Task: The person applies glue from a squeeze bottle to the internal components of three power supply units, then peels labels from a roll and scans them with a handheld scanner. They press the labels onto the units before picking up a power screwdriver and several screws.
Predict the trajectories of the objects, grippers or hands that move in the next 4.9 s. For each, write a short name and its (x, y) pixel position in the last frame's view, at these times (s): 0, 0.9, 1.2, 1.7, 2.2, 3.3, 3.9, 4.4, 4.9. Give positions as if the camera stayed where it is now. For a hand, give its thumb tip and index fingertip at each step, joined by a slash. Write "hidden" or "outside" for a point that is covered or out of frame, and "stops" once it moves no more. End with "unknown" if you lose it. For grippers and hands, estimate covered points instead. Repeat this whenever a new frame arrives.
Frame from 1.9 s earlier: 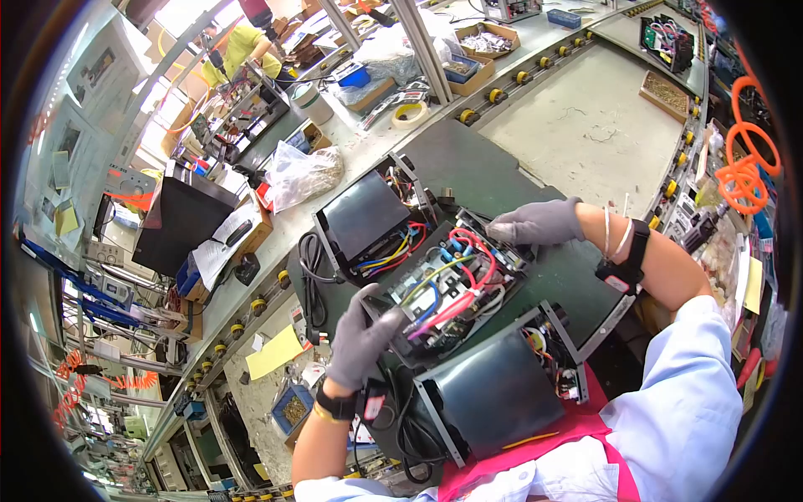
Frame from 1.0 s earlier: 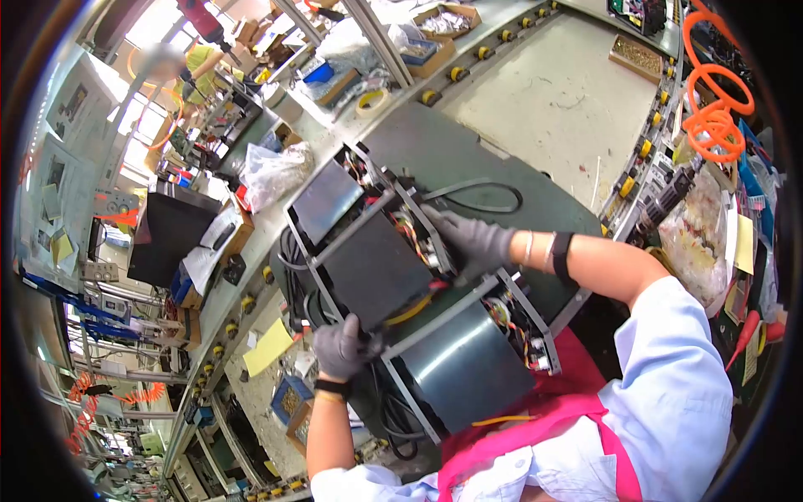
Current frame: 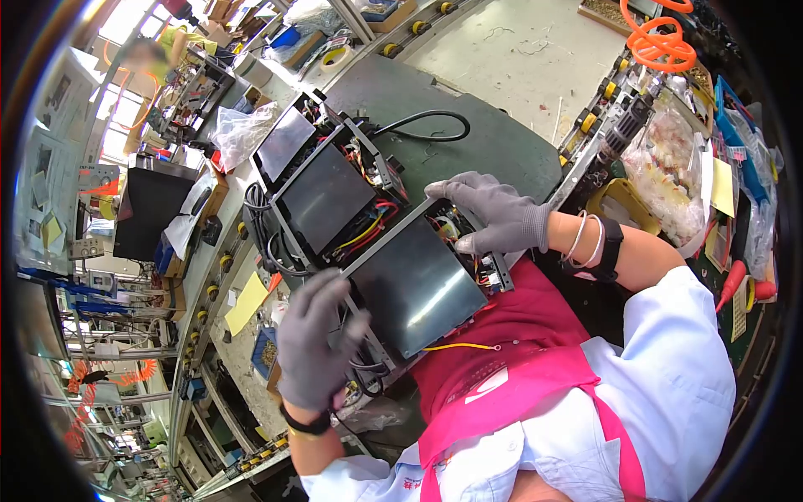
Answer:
red glue squeeze bottle: (733, 280) (733, 280) (733, 280) (727, 284) (724, 288) (285, 52) (278, 70) (301, 58) (303, 60)
left hand: (368, 316)/(344, 286) (372, 176)/(366, 143) (395, 204)/(375, 154) (376, 225)/(376, 164) (381, 218)/(390, 163) (287, 176)/(276, 158) (301, 162)/(289, 145) stops
right hand: (466, 246)/(436, 189) (462, 242)/(438, 185) (515, 227)/(504, 175) (741, 227)/(743, 215) (730, 264)/(738, 262) (277, 64)/(278, 44) (281, 82)/(272, 61) (290, 67)/(292, 43) (293, 70)/(293, 48)

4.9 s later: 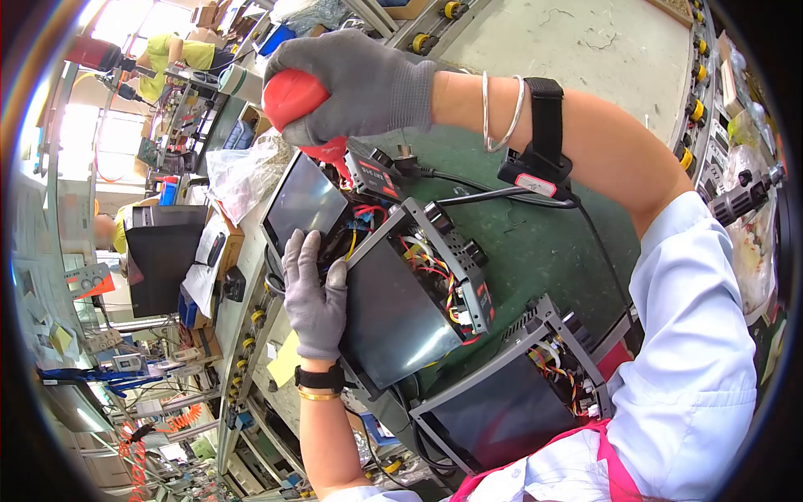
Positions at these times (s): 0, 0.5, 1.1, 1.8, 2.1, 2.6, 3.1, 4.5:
power supply unit with black cover sheet: (320, 207) (320, 207) (320, 207) (340, 174) (339, 180) (334, 176) (328, 174) (304, 202)
red glue squeeze bottle: (304, 110) (336, 75) (328, 83) (368, 52) (367, 54) (350, 79) (347, 81) (355, 33)
left hand: (336, 261)/(314, 234) (342, 260)/(318, 233) (342, 258)/(321, 232) (400, 183)/(360, 155) (377, 198)/(347, 167) (380, 205)/(357, 168) (356, 210)/(327, 168) (254, 242)/(268, 246)
right hand: (289, 136)/(280, 85) (313, 95)/(320, 50) (317, 99)/(323, 65) (341, 58)/(368, 34) (335, 60)/(363, 41) (325, 94)/(341, 61) (326, 96)/(339, 61) (360, 11)/(366, 11)

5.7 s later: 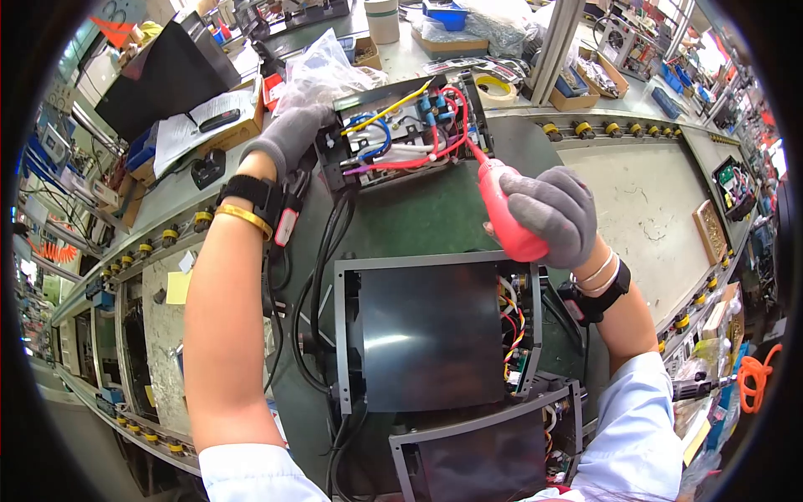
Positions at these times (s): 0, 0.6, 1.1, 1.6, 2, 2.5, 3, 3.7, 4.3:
power supply unit with black cover sheet: (401, 129) (406, 126) (397, 128) (393, 125) (398, 124) (397, 125) (405, 125) (406, 142) (399, 151)
red glue squeeze bottle: (508, 211) (461, 195) (451, 204) (448, 172) (448, 167) (445, 167) (588, 180) (648, 275) (672, 272)
left hand: (329, 112)/(329, 116) (328, 102)/(331, 111) (326, 96)/(325, 99) (323, 95)/(322, 98) (326, 94)/(324, 87) (326, 92)/(325, 86) (317, 102)/(330, 88) (320, 107)/(324, 127) (304, 122)/(314, 135)
right hand: (507, 221)/(510, 198) (471, 206)/(443, 190) (459, 206)/(431, 189) (456, 188)/(428, 181) (458, 183)/(430, 172) (452, 190)/(424, 181) (567, 202)/(630, 139) (615, 278)/(659, 222) (662, 273)/(683, 230)

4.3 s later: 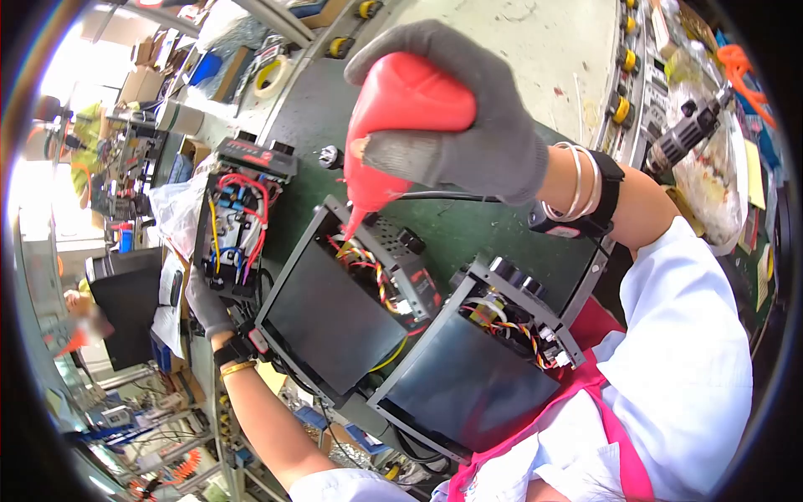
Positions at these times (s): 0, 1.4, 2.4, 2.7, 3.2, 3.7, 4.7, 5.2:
power supply unit with black cover sheet: (241, 220) (226, 225) (227, 197) (216, 198) stops
power supply unit with black cover sheet: (345, 301) (345, 301) (345, 301) (345, 301) (329, 310) (331, 307) (291, 259) (278, 264)
red glue squeeze bottle: (399, 123) (396, 145) (405, 256) (390, 271) (387, 315) (383, 371) (442, 343) (365, 348)
left hand: (191, 266)/(206, 260) (181, 277)/(191, 271) (176, 237)/(191, 242) (165, 250)/(159, 251) (321, 384)/(268, 347) (326, 379)/(263, 346) (222, 290)/(200, 293) (283, 239)/(241, 234)
right hand: (365, 156)/(366, 68) (373, 173)/(375, 114) (393, 289)/(341, 180) (381, 312)/(352, 163) (381, 331)/(337, 270) (383, 379)/(337, 347) (445, 332)/(461, 382) (391, 343)/(359, 371)

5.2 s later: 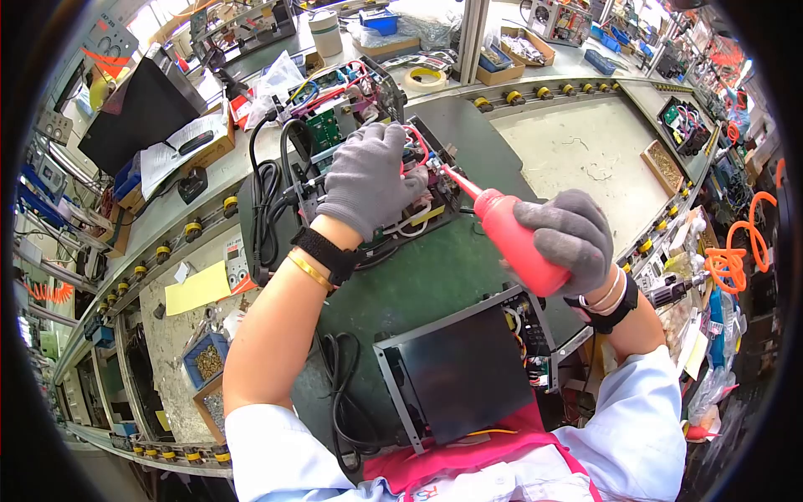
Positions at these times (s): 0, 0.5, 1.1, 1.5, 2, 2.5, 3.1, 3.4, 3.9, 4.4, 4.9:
red glue squeeze bottle: (519, 241) (446, 216) (427, 204) (429, 207) (447, 231) (451, 228) (461, 230) (457, 234) (462, 227) (480, 244) (552, 211)
left hand: (421, 168)/(395, 137) (390, 142)/(383, 140) (391, 142)/(382, 139) (390, 148)/(384, 142) (393, 143)/(382, 142) (394, 142)/(383, 143) (395, 143)/(383, 144) (395, 144)/(384, 143) (395, 144)/(387, 141) (397, 145)/(387, 140) (295, 140)/(287, 133)
right hand: (515, 258)/(533, 239) (452, 228)/(435, 212) (434, 220)/(414, 208) (431, 216)/(409, 202) (457, 244)/(436, 231) (460, 240)/(440, 228) (466, 243)/(450, 222) (466, 247)/(448, 232) (470, 239)/(455, 225) (485, 253)/(476, 238) (529, 226)/(579, 170)

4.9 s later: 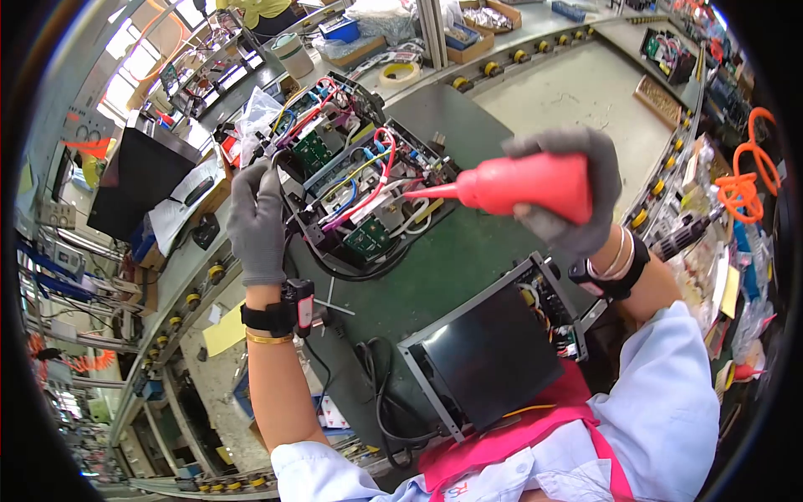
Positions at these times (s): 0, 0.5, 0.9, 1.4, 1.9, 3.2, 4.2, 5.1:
power supply unit with black cover sheet: (370, 195) (372, 203) (385, 202) stops
power supply unit with black cover sheet: (492, 349) (492, 349) (492, 349) (494, 348) (485, 345) (499, 335) (495, 332) (490, 364)
red glue squeeze bottle: (527, 186) (487, 145) (684, 310) (623, 341) (681, 367) (696, 371) (661, 253) (617, 244)
left hand: (279, 175)/(271, 170) (284, 197)/(287, 185) (375, 340)/(342, 304) (496, 434)/(443, 405) (488, 427)/(434, 405) (497, 441)/(437, 380) (492, 425)/(423, 382) (498, 427)/(419, 395)
right hand: (509, 205)/(543, 137) (487, 163)/(498, 91) (672, 338)/(726, 274) (601, 348)/(633, 323) (663, 379)/(694, 350) (664, 402)/(718, 380) (655, 260)/(668, 223) (608, 253)/(619, 210)

